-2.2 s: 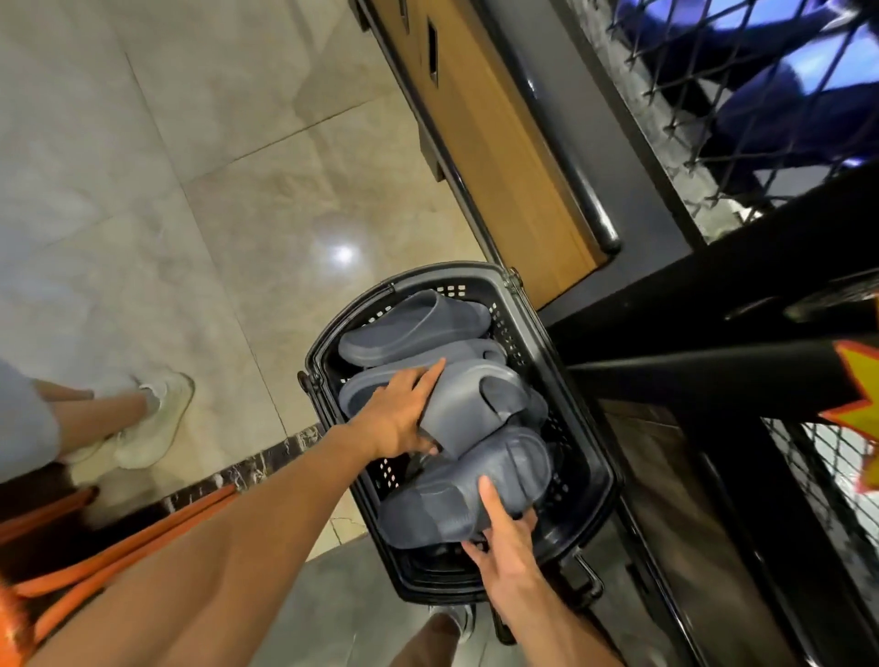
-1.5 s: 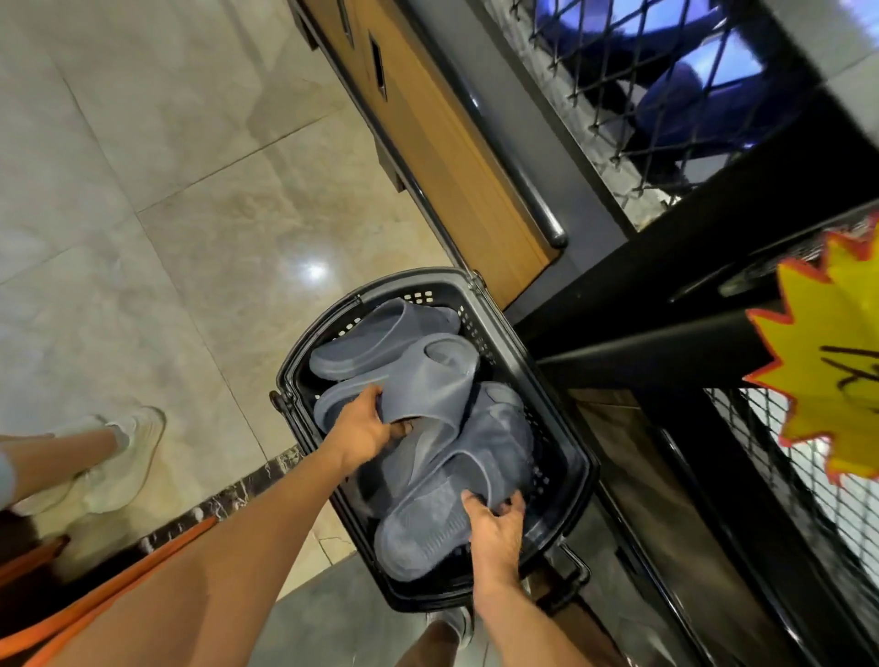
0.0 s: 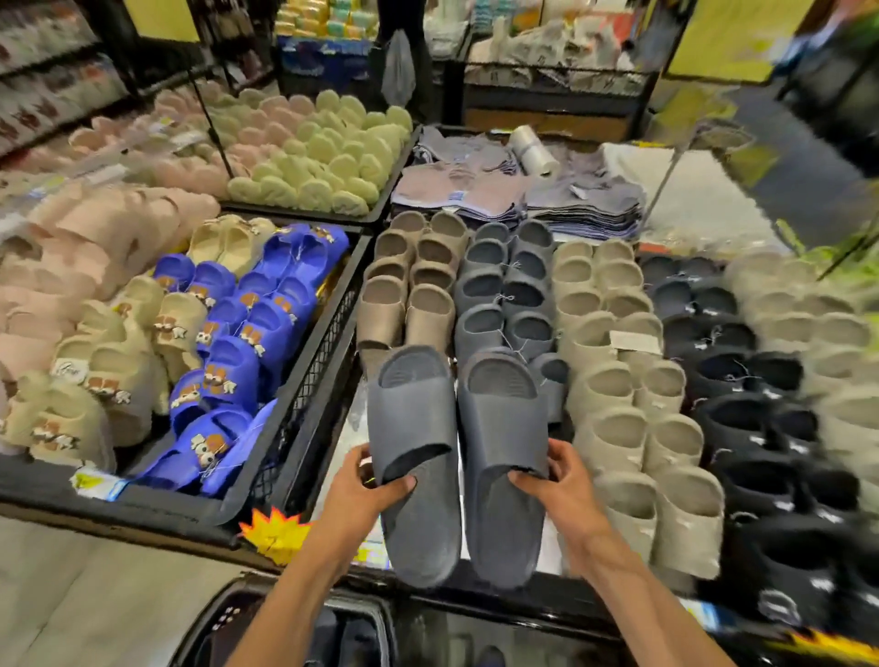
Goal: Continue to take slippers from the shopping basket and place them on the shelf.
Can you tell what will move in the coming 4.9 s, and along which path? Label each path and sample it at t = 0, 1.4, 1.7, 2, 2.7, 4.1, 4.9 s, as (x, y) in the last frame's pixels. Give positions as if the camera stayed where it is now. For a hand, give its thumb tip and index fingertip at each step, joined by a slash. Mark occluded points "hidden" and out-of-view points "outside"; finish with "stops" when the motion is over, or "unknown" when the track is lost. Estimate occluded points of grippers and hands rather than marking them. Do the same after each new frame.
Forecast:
gray slipper: (415, 461) (481, 433) (475, 435) (479, 437) (484, 431) (478, 434) (484, 427)
gray slipper: (503, 463) (543, 448) (536, 451) (538, 450) (539, 446) (536, 449) (538, 439)
left hand: (418, 490)/(392, 455) (478, 451)/(460, 430) (474, 451)/(455, 431) (475, 463)/(459, 437) (478, 452)/(462, 429) (483, 463)/(456, 435) (461, 469)/(445, 486)
right hand: (506, 481)/(528, 447) (567, 480)/(563, 463) (556, 478)/(567, 458) (556, 476)/(573, 456) (546, 478)/(567, 457) (520, 501)/(534, 507) (513, 492)/(514, 498)

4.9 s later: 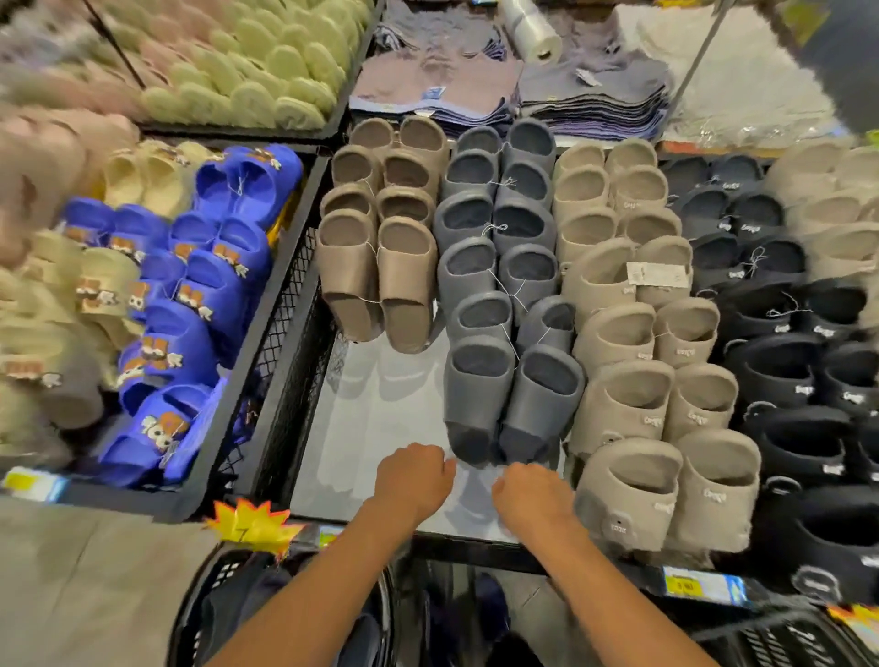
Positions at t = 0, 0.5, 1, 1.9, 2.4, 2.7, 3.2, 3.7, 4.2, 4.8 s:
left hand: (449, 450)/(431, 467) (389, 495)/(380, 497) (469, 429)/(441, 398) (477, 408)/(458, 387) (477, 414)/(456, 394) (481, 414)/(458, 396) (484, 419)/(456, 396) (472, 430)/(442, 400) (458, 448)/(438, 434) (411, 481)/(391, 493)
right hand: (511, 472)/(512, 475) (450, 463)/(467, 470) (529, 452)/(552, 465) (549, 453)/(553, 441) (551, 452)/(552, 443) (554, 455)/(556, 444) (546, 449)/(547, 458) (523, 457)/(525, 473) (499, 475)/(500, 494) (473, 485)/(475, 484)

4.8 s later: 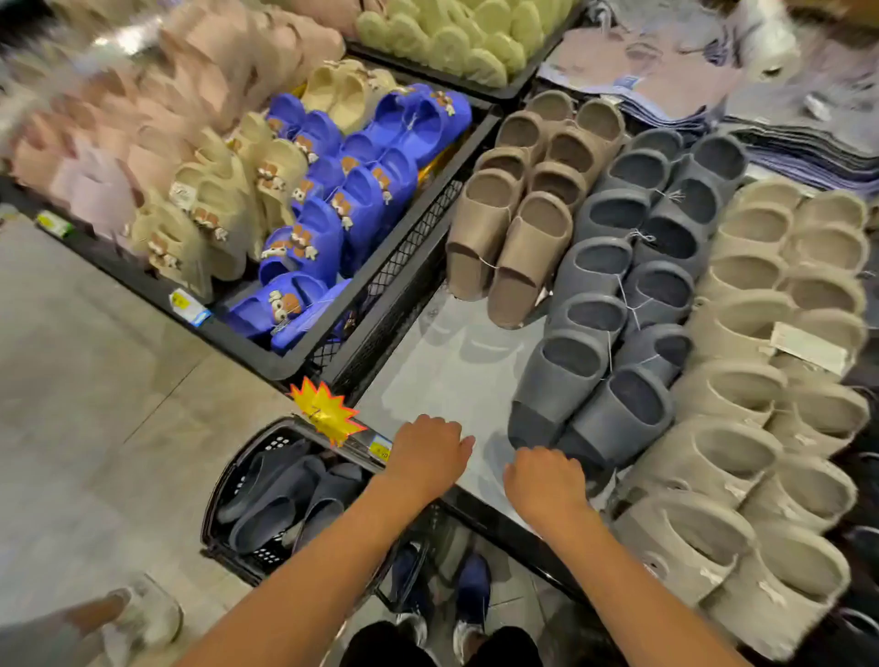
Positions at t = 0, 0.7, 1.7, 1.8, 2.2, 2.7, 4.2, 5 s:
gray slipper: (327, 506) (327, 506) (329, 503) (332, 506) (328, 506) (323, 515) (369, 375) (542, 394)
gray slipper: hidden (272, 561) (349, 541) (353, 540) (356, 538) (361, 535) (448, 449) (621, 461)
left hand: (471, 432)/(447, 435) (233, 585)/(235, 587) (317, 525)/(304, 531) (319, 520)/(305, 531) (328, 514)/(321, 513) (321, 515)/(333, 523) (356, 426)/(356, 387) (522, 443)/(524, 401)
right hand: (523, 462)/(524, 463) (301, 543)/(311, 528) unknown

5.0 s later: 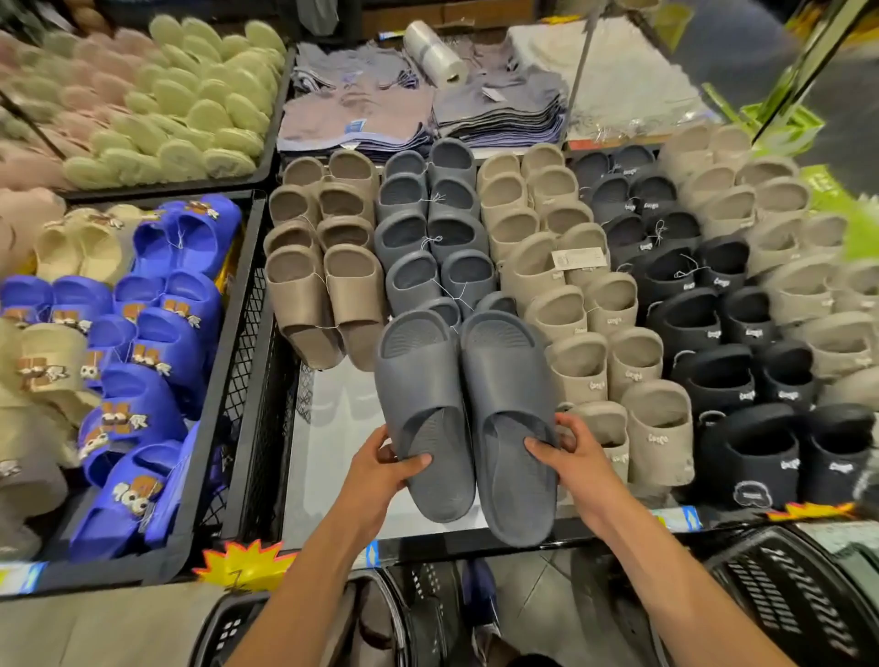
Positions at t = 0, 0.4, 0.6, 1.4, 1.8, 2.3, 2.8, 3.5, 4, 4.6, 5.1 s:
gray slipper: (426, 413) (433, 409) (437, 404) (444, 432) (443, 428) (445, 442) stops
gray slipper: (511, 424) (517, 410) (512, 404) (511, 430) stops
left hand: (432, 466)/(417, 428) (433, 458)/(413, 426) (440, 452)/(418, 424) (438, 483)/(424, 450) (436, 473)/(424, 448) (436, 477)/(432, 457) (440, 473)/(432, 460) (434, 498)/(420, 471) (447, 493)/(418, 455) (440, 503)/(413, 474) (381, 543)/(381, 550)
right hand: (523, 443)/(541, 420) (532, 432)/(550, 409) (528, 434)/(543, 407) (534, 472)/(534, 461) (540, 484)/(531, 471) (537, 491)/(536, 487) (544, 488)/(541, 491) (533, 490)/(536, 503) (521, 511)/(524, 523) (511, 514)/(516, 524) (422, 535)/(428, 540)

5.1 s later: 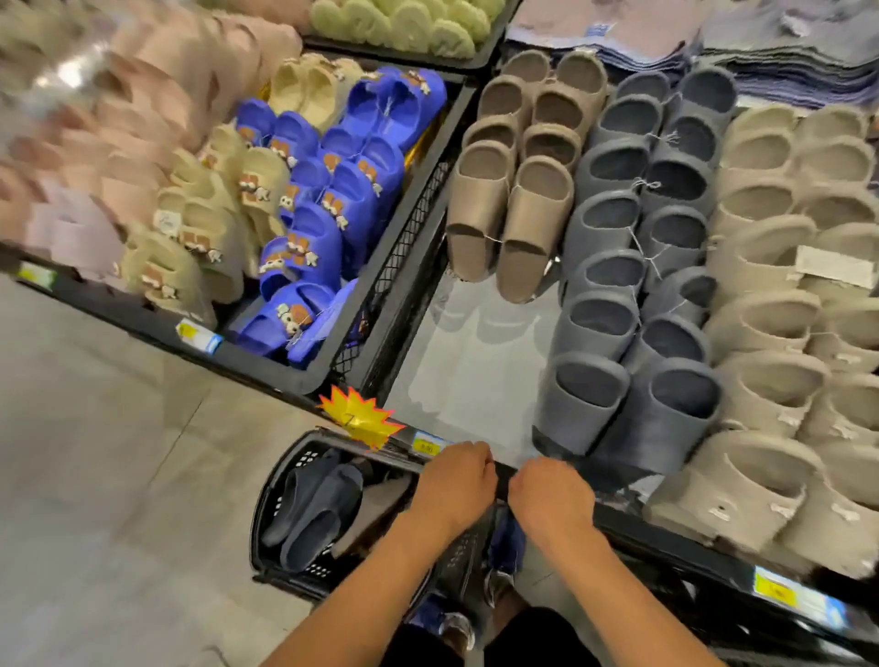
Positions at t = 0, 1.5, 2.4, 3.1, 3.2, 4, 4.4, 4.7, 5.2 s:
gray slipper: (299, 495) (283, 479) (293, 499) (238, 537) (229, 549) (393, 490) (582, 410) (635, 385) (611, 393)
gray slipper: (323, 517) (310, 506) (314, 493) (301, 512) (295, 524) (496, 521) (690, 468) (743, 449) (727, 449)
left hand: (487, 457)/(482, 462) (278, 493)/(273, 500) (305, 493)/(301, 512) (261, 538)/(262, 553) (253, 547)/(257, 561) (396, 514)/(388, 497) (550, 458)/(538, 428) (592, 437)/(587, 398) (580, 445)/(567, 410)
right hand: (526, 470)/(527, 477) (329, 526)/(346, 530) (334, 495)/(323, 505) (315, 515)/(341, 491) (305, 524)/(338, 498) (509, 516)/(521, 476) (675, 493)/(713, 464) (710, 482)/(760, 453) (694, 479)/(741, 450)

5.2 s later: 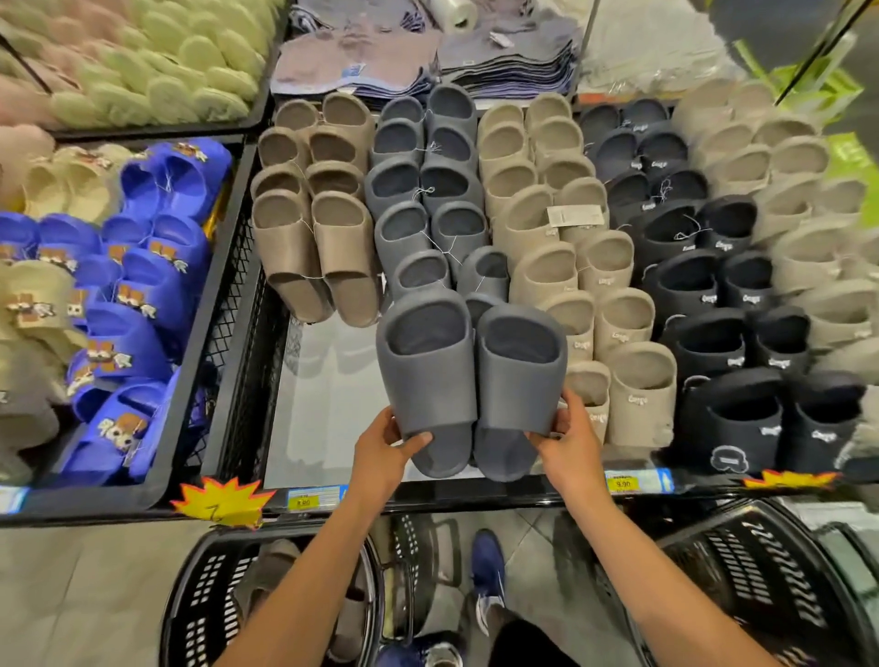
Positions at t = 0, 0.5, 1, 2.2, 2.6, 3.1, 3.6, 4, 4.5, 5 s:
gray slipper: (430, 381) (438, 387) (439, 387) (436, 434) (436, 450) (438, 455) (438, 442) (438, 446) (432, 434) (435, 427)
gray slipper: (518, 391) (527, 407) (527, 415) (523, 439) (521, 447) (522, 452) (524, 444) stops
left hand: (429, 436)/(411, 409) (429, 437)/(412, 411) (427, 438)/(410, 412) (426, 475)/(417, 445) (433, 491)/(406, 423) (395, 470)/(406, 422) (402, 419)/(417, 417) (405, 425)/(411, 424) (414, 409)/(409, 423) (415, 398)/(410, 408)
right hand: (522, 424)/(545, 384) (535, 457)/(548, 415) (541, 467)/(541, 454) (537, 481)/(539, 477) (533, 489)/(541, 479) (524, 496)/(541, 483) (533, 497)/(541, 489) (529, 512)/(540, 495) (525, 512)/(540, 494) (529, 502)/(543, 491)

